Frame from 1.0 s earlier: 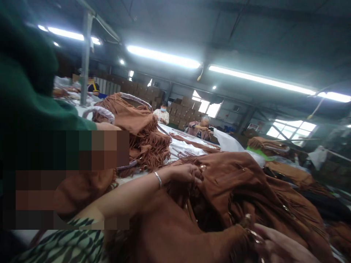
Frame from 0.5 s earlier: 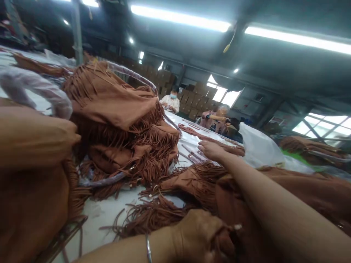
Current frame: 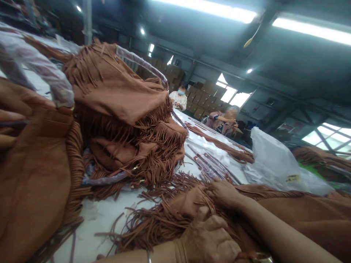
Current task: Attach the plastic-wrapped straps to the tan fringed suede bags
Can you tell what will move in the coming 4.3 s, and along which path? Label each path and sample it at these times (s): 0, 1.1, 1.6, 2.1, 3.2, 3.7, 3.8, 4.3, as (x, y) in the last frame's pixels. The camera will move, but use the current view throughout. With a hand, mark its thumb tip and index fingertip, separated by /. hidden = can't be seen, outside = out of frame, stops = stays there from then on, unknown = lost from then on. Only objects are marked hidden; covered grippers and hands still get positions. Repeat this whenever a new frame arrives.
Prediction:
plastic-wrapped strap: hidden (205, 165) (256, 137) hidden hidden hidden hidden hidden
left hand: (238, 258)/(232, 247) outside/(221, 244) outside/(224, 241) unknown

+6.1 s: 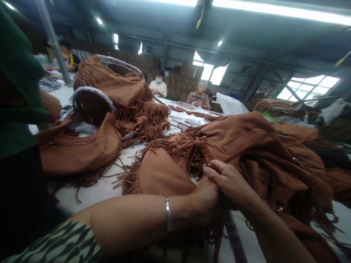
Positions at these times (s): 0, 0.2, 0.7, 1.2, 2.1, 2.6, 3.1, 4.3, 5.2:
tan fringed suede bag: (166, 186) (166, 186) (167, 188) (169, 191) (172, 200) (170, 201) stops
plastic-wrapped strap: (229, 223) (232, 216) (223, 178) (228, 185) (219, 192) (212, 193) (213, 192) (216, 193) (225, 196)
right hand: (203, 167)/(204, 172) (210, 156)/(212, 161) (203, 153)/(205, 155) (206, 155)/(208, 163) (204, 162)/(206, 170) (200, 160)/(204, 166) (197, 154)/(202, 160) (205, 155)/(204, 163) (198, 173)/(206, 184)

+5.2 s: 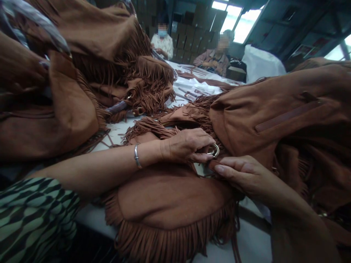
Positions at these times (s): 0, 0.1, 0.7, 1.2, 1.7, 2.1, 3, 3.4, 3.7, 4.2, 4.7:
plastic-wrapped strap: (262, 210) (261, 209) (242, 205) (242, 203) (244, 209) (242, 209) (244, 209) (241, 206) (239, 205) (237, 202) (245, 210)
left hand: (212, 156)/(213, 149) (211, 156)/(210, 150) (208, 156)/(204, 149) (208, 158)/(207, 150) (205, 155)/(206, 148) (207, 153)/(207, 146) (203, 153)/(204, 147) (200, 154)/(200, 151) (202, 157)/(199, 153) (205, 158)/(202, 156) (207, 155)/(200, 152)
right hand: (214, 165)/(225, 180) (214, 164)/(220, 179) (212, 163)/(216, 174) (210, 161)/(213, 174) (210, 157)/(215, 173) (208, 159)/(211, 172) (208, 158)/(216, 174) (206, 158)/(213, 173) (205, 158)/(206, 165) (213, 154)/(212, 163) (214, 152)/(215, 164)

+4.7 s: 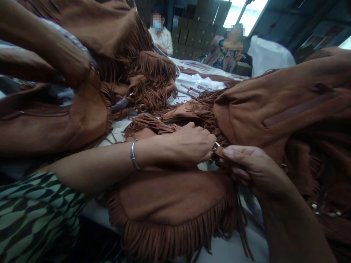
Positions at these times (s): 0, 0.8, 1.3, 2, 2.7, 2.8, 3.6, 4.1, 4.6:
tan fringed suede bag: (171, 193) (174, 193) (173, 193) (175, 195) (171, 195) (171, 195) (167, 195) (166, 199) (166, 198)
plastic-wrapped strap: (253, 207) (251, 208) (256, 206) (248, 203) (242, 200) (241, 200) (236, 206) (255, 208) (255, 210)
left hand: (212, 152)/(205, 148) (214, 153)/(211, 152) (216, 157)/(209, 154) (213, 162)/(207, 157) (217, 154)/(207, 154) (215, 153)/(205, 154) (217, 158)/(206, 160) (217, 156)/(205, 162) (216, 157)/(211, 162)

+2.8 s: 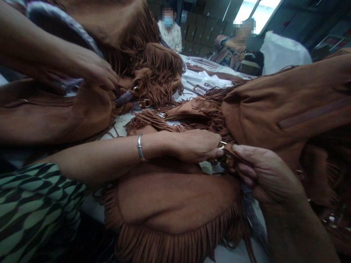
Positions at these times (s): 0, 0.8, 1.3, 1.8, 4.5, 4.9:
tan fringed suede bag: (173, 196) (169, 196) (168, 200) (168, 199) (171, 165) (171, 165)
plastic-wrapped strap: (251, 207) (245, 213) (269, 218) (267, 220) (272, 166) (267, 155)
left hand: (223, 154)/(211, 154) (226, 159)/(212, 161) (227, 158)/(212, 163) (226, 158)/(219, 164) unknown
right hand: (230, 148)/(230, 155) (227, 151)/(225, 155) (227, 156)/(223, 147) (226, 155)/(218, 146) (260, 138)/(245, 141) (346, 78)/(292, 94)

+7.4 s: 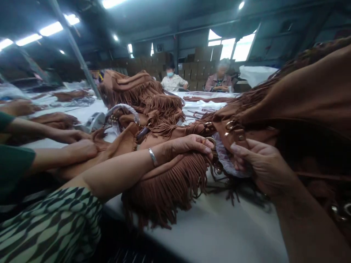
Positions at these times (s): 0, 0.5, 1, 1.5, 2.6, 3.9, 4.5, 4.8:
tan fringed suede bag: (165, 164) (168, 167) (166, 163) (166, 163) hidden (158, 163) (157, 156) (156, 157)
plastic-wrapped strap: (228, 165) (217, 163) (214, 154) (215, 164) (216, 154) (219, 169) (219, 163) (219, 163)
left hand: (212, 154)/(212, 148) (208, 160)/(206, 156) (208, 177)/(207, 172) (208, 159)/(207, 153) unknown
right hand: (229, 146)/(235, 149) (212, 147)/(215, 150) (203, 164)/(205, 169) (211, 146)/(209, 151) (209, 157)/(212, 162) (211, 147)/(208, 151) (219, 147)/(219, 160) (215, 154)/(219, 169)

